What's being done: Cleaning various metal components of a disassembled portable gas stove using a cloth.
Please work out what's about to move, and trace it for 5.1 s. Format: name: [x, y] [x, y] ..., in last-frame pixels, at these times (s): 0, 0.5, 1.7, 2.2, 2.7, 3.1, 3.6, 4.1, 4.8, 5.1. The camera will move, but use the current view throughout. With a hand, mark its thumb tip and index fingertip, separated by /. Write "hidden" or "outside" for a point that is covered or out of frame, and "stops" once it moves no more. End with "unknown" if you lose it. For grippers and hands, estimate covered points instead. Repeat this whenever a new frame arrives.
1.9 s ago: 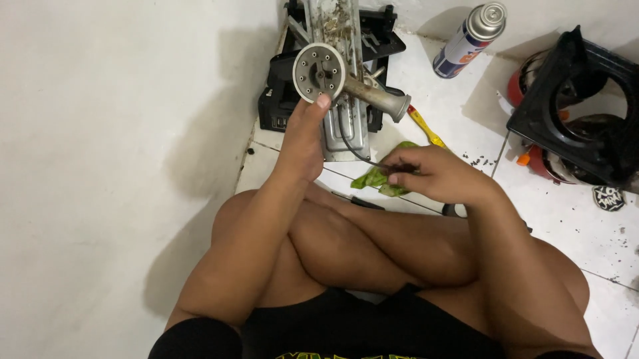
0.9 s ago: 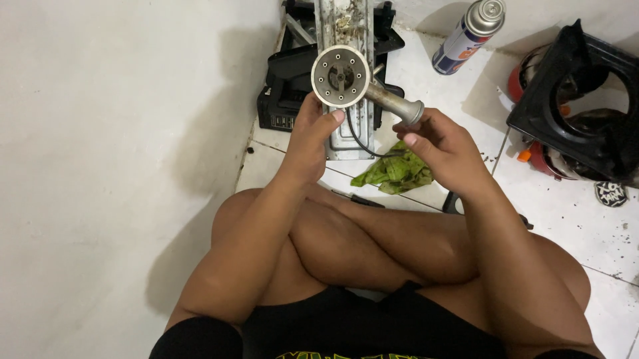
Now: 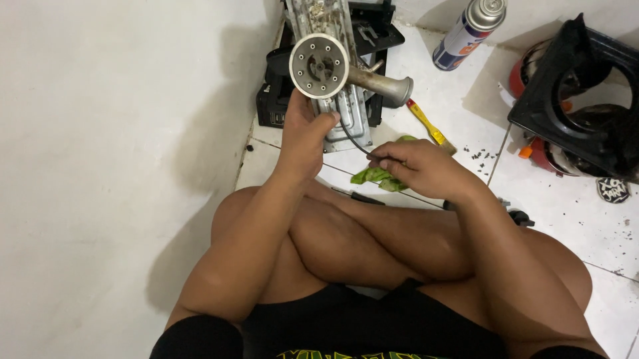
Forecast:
silver burner assembly on metal plate: [327, 68] [327, 69] [361, 84] [411, 120] [387, 80] [382, 97] [383, 108] [393, 135] [418, 87] [384, 78]
green cloth: [381, 177] [384, 172] [446, 100] [467, 86] [386, 116] [398, 135] [432, 129] [416, 153] stops
left hand: [342, 117]/[317, 75] [341, 120]/[318, 78] [347, 122]/[341, 91] [361, 152]/[371, 122] [355, 144]/[354, 116] [350, 139]/[353, 116] [352, 137]/[355, 115] [352, 159]/[367, 133] [331, 108]/[324, 76] [353, 121]/[347, 92]
right hand: [386, 165]/[375, 160] [390, 165]/[380, 148] [457, 116]/[465, 90] [488, 96]/[497, 64] [386, 143]/[378, 135] [394, 150]/[394, 143] [434, 134]/[433, 118] [502, 88]/[488, 72] [511, 94]/[510, 87] [471, 109]/[467, 89]

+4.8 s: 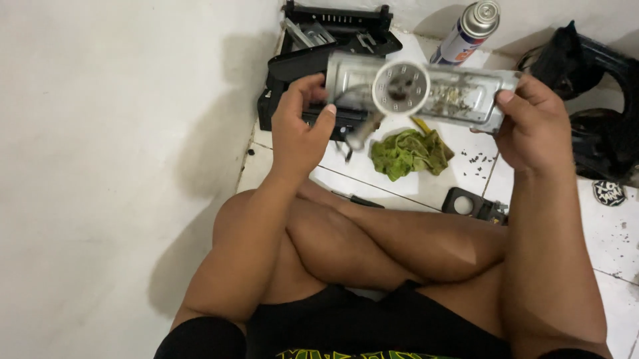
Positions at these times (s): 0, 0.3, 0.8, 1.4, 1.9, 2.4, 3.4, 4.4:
silver burner assembly on metal plate: [412, 92] [380, 83] [363, 91] [373, 119] [395, 148] [396, 148] [361, 93] [335, 73]
green cloth: [410, 153] [410, 153] [410, 153] [438, 120] [455, 99] [408, 105] [465, 111] [404, 161]
left hand: [327, 113]/[320, 81] [349, 125]/[343, 96] [334, 106]/[329, 95] [336, 110]/[344, 101] [368, 146]/[376, 134] [374, 137]/[376, 135] [333, 113]/[330, 96] [319, 100]/[333, 99]
right hand: [504, 98]/[503, 91] [465, 113]/[461, 93] [478, 149]/[455, 95] [410, 150]/[409, 143] [483, 112]/[469, 74] [408, 130]/[415, 104] [467, 118]/[469, 117] [399, 162]/[411, 150]

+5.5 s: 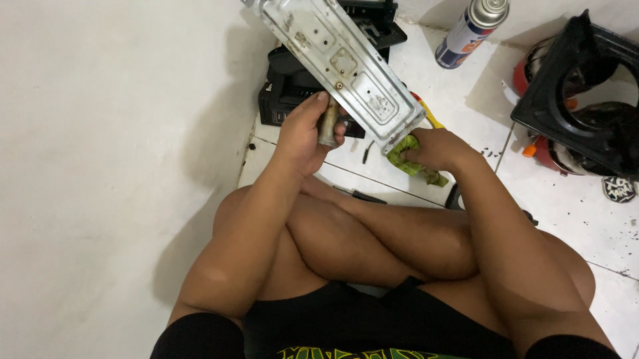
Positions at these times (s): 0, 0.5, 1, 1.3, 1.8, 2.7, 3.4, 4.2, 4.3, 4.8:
silver burner assembly on metal plate: [337, 66] [334, 60] [326, 59] [329, 60] [355, 59] [451, 59] outside outside outside outside
green cloth: [407, 157] [459, 88] [400, 156] [401, 160] [410, 157] stops
long black stove front panel: [287, 60] [287, 60] [287, 60] [287, 60] [287, 60] [287, 60] [287, 60] [287, 60] [287, 60] [364, 52]
left hand: [320, 95]/[333, 99] [319, 93]/[334, 95] [311, 92]/[324, 94] [312, 93]/[324, 96] [331, 99]/[336, 88] [371, 117]/[357, 76] [340, 96]/[332, 69] [318, 88]/[314, 72] [309, 84]/[306, 68] [327, 75]/[308, 29]
right hand: [403, 157]/[414, 141] [469, 112]/[472, 80] [419, 165]/[405, 145] [409, 165]/[409, 151] [486, 89]/[465, 75] [555, 103]/[540, 77] outside outside outside [577, 161]/[608, 120]

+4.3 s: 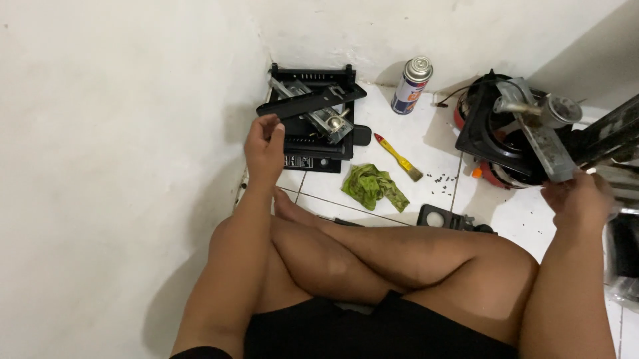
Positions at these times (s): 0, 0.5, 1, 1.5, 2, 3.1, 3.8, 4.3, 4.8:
green cloth: [372, 186] [372, 186] [356, 190] [387, 142] [397, 106] [401, 126] [428, 113] [395, 134] [463, 113]
long black stove front panel: [312, 102] [316, 106] [318, 103] [297, 72] [392, 138] [378, 144] [388, 153] [378, 141] [390, 132]
left hand: [279, 129]/[276, 118] [295, 126]/[278, 95] [304, 121]/[288, 103] [267, 95]/[304, 113] [363, 160]/[383, 182] [345, 149]/[360, 182] [356, 159]/[365, 193] [352, 161]/[357, 174] [355, 177]/[340, 139]
right hand: [583, 173]/[585, 171] [471, 165]/[486, 137] [370, 202]/[361, 183] [390, 152]/[394, 129] [404, 116]/[405, 94] [405, 137]/[409, 116] [436, 123]/[438, 101] [397, 140]/[405, 117] [458, 115]/[457, 105]

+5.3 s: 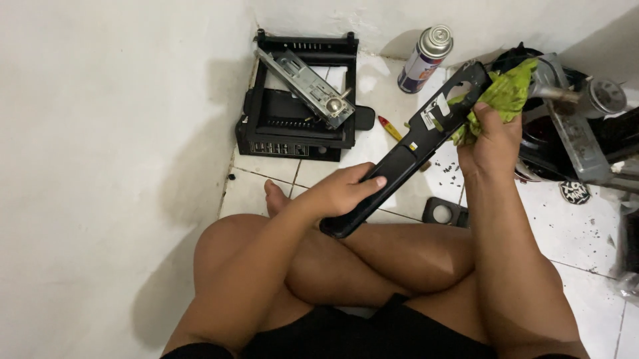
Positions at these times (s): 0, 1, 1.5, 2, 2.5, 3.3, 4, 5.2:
green cloth: [502, 95] [494, 92] [449, 98] [360, 147] [336, 185] [343, 171] [348, 159] [372, 140]
long black stove front panel: [410, 149] [401, 161] [392, 164] [364, 123] [350, 120] [363, 122] [360, 126] [378, 99]
left hand: [379, 181]/[377, 189] [380, 164]/[392, 176] [378, 160]/[386, 174] [347, 130]/[364, 152] [331, 119]/[367, 141] [345, 109]/[365, 129] [348, 109]/[357, 126] [362, 142]/[373, 162]
right hand: [482, 109]/[496, 85] [497, 104]/[510, 81] [456, 120]/[461, 90] [369, 160]/[362, 140] [340, 197]/[321, 187] [351, 194]/[333, 175] [361, 173]/[353, 150] [375, 147]/[380, 129]

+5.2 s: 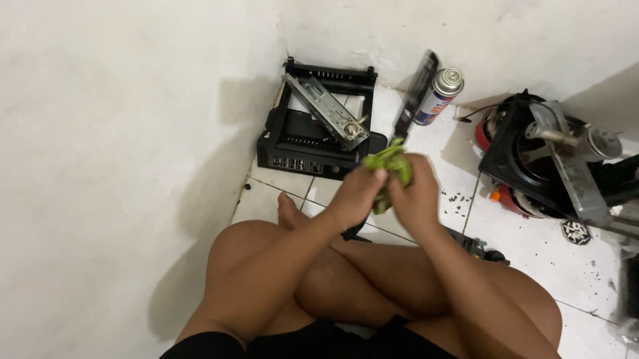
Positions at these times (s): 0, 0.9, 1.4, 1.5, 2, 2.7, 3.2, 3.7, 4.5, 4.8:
green cloth: [389, 170] [379, 182] [371, 190] [400, 167] [416, 157] [369, 195] [381, 192] [370, 218] [364, 221] [364, 219]
long black stove front panel: [400, 133] [377, 138] [337, 122] [353, 126] [401, 150] [347, 117] [348, 116] [316, 125] [320, 155] [319, 129]
left hand: [384, 169]/[391, 189] [367, 156]/[369, 146] [352, 147]/[344, 131] [361, 164]/[353, 142] [383, 199]/[388, 169] [347, 159]/[350, 136] [361, 161]/[350, 132] [313, 146]/[331, 127] [346, 210]/[343, 142] [341, 185]/[335, 133]
right hand: [392, 176]/[398, 160] [378, 188]/[381, 174] [374, 196]/[374, 181] [401, 172]/[411, 155] [407, 160]/[418, 149] [363, 202]/[367, 185] [384, 200]/[382, 181] [369, 213]/[363, 199] [367, 196]/[360, 190] [358, 209]/[355, 199]

